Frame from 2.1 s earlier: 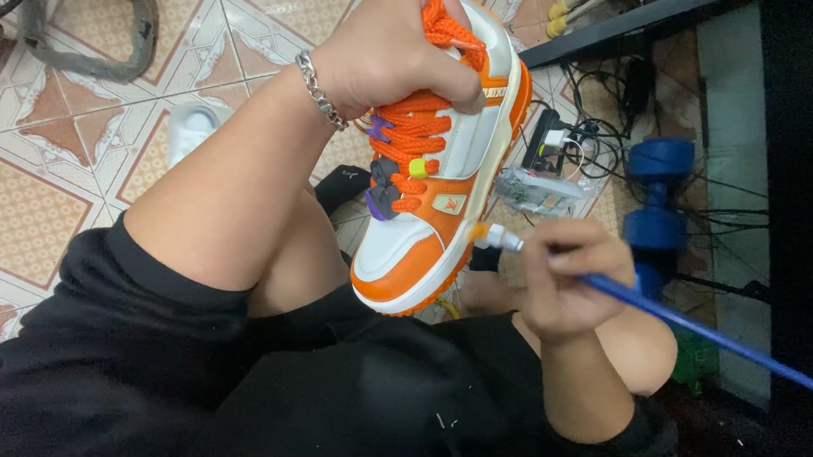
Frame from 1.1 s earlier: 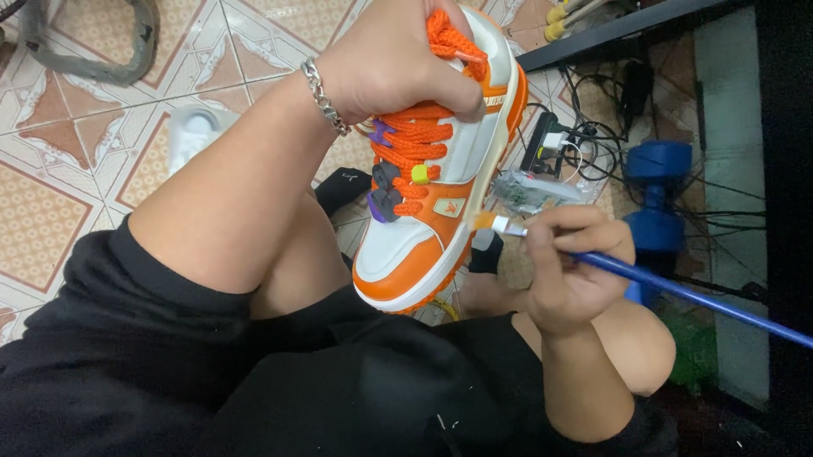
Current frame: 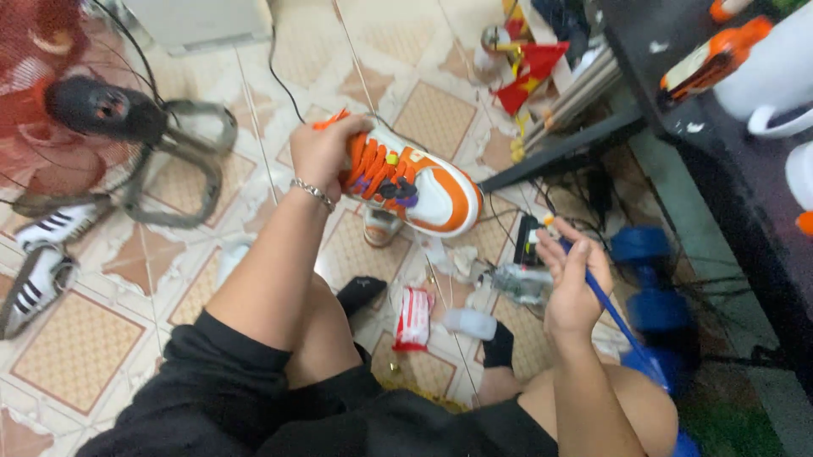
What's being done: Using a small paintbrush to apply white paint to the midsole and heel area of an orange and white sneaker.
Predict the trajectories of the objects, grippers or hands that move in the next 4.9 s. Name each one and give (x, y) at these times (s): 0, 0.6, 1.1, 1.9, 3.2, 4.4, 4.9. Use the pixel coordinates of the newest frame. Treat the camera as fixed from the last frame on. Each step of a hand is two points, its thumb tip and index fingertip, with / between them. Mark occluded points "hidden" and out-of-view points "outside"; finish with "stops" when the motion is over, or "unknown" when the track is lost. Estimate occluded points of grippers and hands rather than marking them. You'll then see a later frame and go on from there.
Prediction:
orange and white sneaker: (409, 184) (450, 197) (474, 231) (416, 199) (426, 216) (435, 176) (446, 254)
blue-handled paintbrush: (606, 302) (531, 238) (535, 289) (610, 360) outside outside (759, 389)
left hand: (370, 126)/(350, 133) (394, 156)/(378, 181) (407, 211)/(415, 219) (384, 184)/(384, 192) (429, 162)/(405, 186) (449, 203)/(406, 198) (457, 203)/(438, 209)
right hand: (589, 241)/(565, 230) (498, 215)/(520, 196) (500, 252)/(543, 229) (610, 327)/(597, 289) outside outside (699, 348)/(732, 368)

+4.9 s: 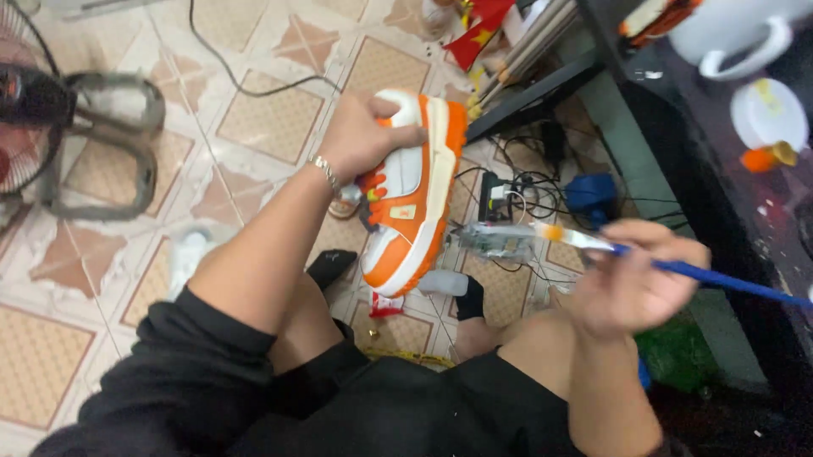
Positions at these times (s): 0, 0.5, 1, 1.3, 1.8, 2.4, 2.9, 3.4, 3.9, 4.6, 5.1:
orange and white sneaker: (409, 190) (393, 206) stops
blue-handled paintbrush: (680, 268) (550, 257) (544, 262) (545, 265) (537, 271) (542, 294) (542, 289) (537, 269) (542, 271) (533, 285) (526, 255)
left hand: (416, 138)/(398, 147) (413, 160)/(393, 163) (416, 163)/(404, 159) (419, 165)/(401, 162) (419, 164)/(401, 162) (421, 167)/(387, 163) (421, 167)/(386, 164) (422, 168)/(390, 167) (422, 167)/(398, 164) (426, 167)/(406, 155) (427, 168)/(408, 141)
right hand: (634, 243)/(659, 255) (485, 239)/(506, 238) (461, 245)/(487, 244) (457, 236)/(480, 238) (445, 249)/(469, 249) (439, 253)/(463, 255) (436, 256)/(459, 261) (445, 246)/(470, 247) (448, 241)/(473, 243) (432, 268)/(456, 265) (444, 240)/(468, 242)

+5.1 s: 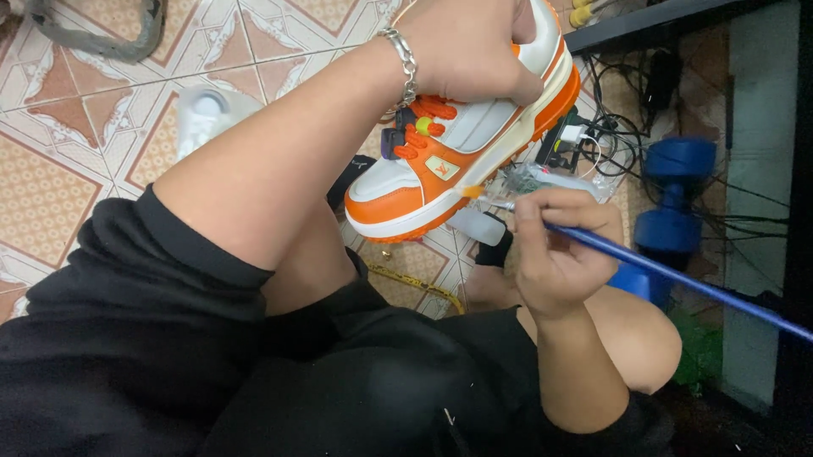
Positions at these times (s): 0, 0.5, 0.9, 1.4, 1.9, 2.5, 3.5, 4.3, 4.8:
blue-handled paintbrush: (639, 260) (633, 251) (632, 246) (634, 257) (634, 279) (638, 288) (642, 280) (628, 230) (625, 262)
left hand: (526, 94)/(509, 47) (526, 94)/(495, 77) (525, 99)/(494, 84) (525, 97)/(490, 88) (526, 100)/(510, 56) (527, 107)/(513, 44) (526, 108)/(513, 47) (532, 89)/(511, 68) (537, 83)/(511, 65)
right hand: (524, 205)/(560, 218) (521, 206)/(556, 216) (520, 204)/(554, 213) (523, 207)/(555, 218) (519, 216)/(556, 230) (525, 223)/(565, 238) (535, 215)/(576, 232) (535, 205)/(573, 212) (520, 218)/(556, 229)

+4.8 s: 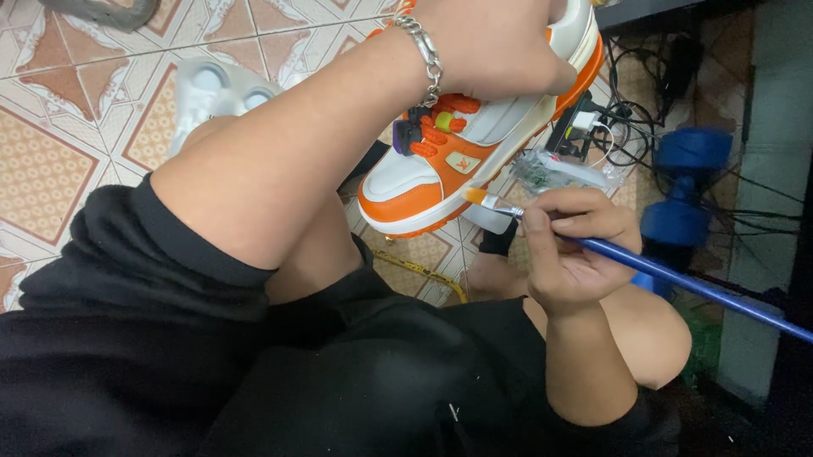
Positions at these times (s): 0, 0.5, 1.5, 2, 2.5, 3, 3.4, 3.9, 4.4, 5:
orange and white sneaker: (484, 127) (484, 128) (488, 130) (486, 131) (486, 133) (482, 138) (479, 142) (478, 145) (480, 148) (495, 107)
blue-handled paintbrush: (642, 264) (642, 277) (642, 275) (644, 290) (658, 290) (660, 291) (657, 294) (670, 315) (682, 307) (783, 348)
left hand: (557, 71)/(531, 51) (556, 67)/(533, 47) (562, 76)/(541, 48) (562, 81)/(540, 48) (553, 74)/(537, 52) (551, 82)/(523, 57) (542, 92)/(512, 66) (536, 97)/(491, 79) (530, 99)/(478, 74) (528, 25)/(471, 30)
right hand: (532, 213)/(571, 226) (530, 209)/(569, 225) (534, 200)/(568, 219) (534, 202)/(571, 221) (565, 193)/(602, 215) (547, 222)/(596, 240) (533, 234)/(570, 248) (543, 223)/(575, 245) (541, 219)/(586, 232) (728, 232)/(767, 266)

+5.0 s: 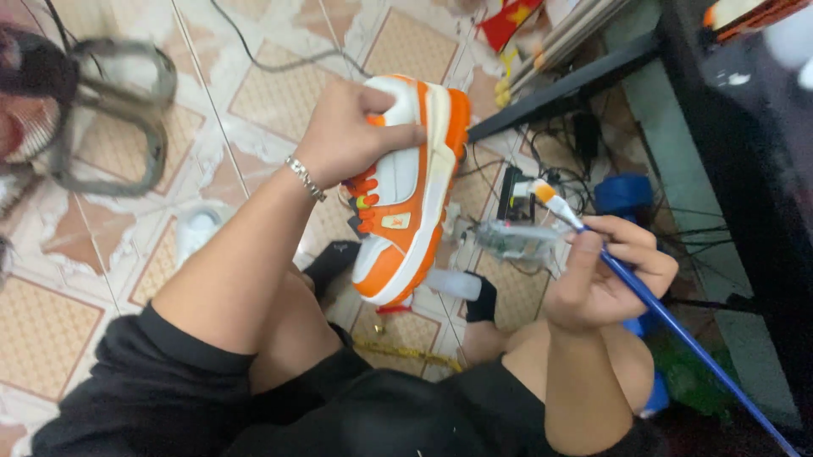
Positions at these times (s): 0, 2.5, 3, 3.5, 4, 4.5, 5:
orange and white sneaker: (409, 190) hidden hidden (423, 179) (471, 174) (478, 190) (487, 195)
blue-handled paintbrush: (661, 311) outside outside outside (799, 330) (633, 260) (632, 263)
right hand: (593, 236)/(624, 252) outside outside outside (788, 299)/(811, 304) (547, 201)/(578, 224) (544, 202)/(572, 227)

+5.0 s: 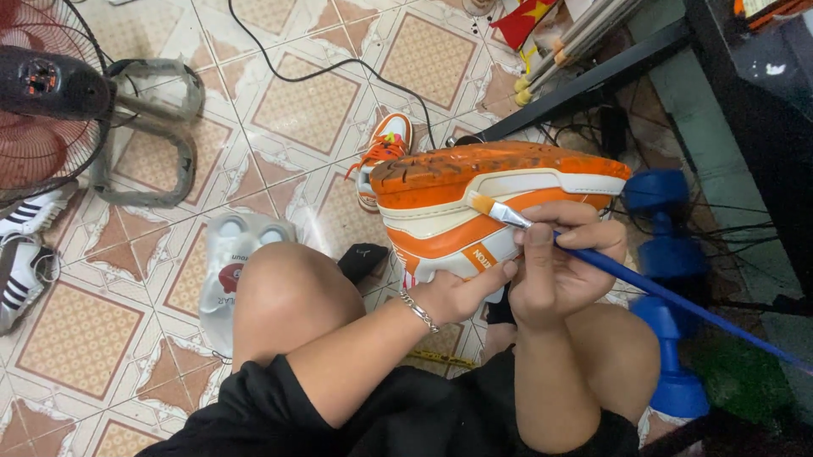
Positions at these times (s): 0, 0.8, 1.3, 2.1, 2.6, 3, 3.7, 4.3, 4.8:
orange and white sneaker: (489, 203) (491, 206) (491, 207) (494, 205) (493, 206) (489, 207) (480, 206) (471, 204) (467, 203)
blue-handled paintbrush: (638, 279) (636, 293) (637, 294) (639, 302) (648, 311) (647, 327) (642, 337) (647, 334) (638, 338)
left hand: (523, 266)/(514, 253) (504, 275)/(516, 263) (505, 277)/(518, 262) (507, 279)/(520, 260) (509, 283)/(519, 261) (506, 279)/(517, 265) (500, 277)/(509, 264) (511, 285)/(506, 243) (508, 279)/(503, 244)
right hand: (541, 215)/(573, 240) (547, 220)/(580, 245) (550, 218)/(580, 241) (555, 226)/(587, 247) (560, 223)/(593, 250) (554, 228)/(588, 259) (559, 230)/(586, 266) (586, 225)/(603, 264) (569, 224)/(591, 267)

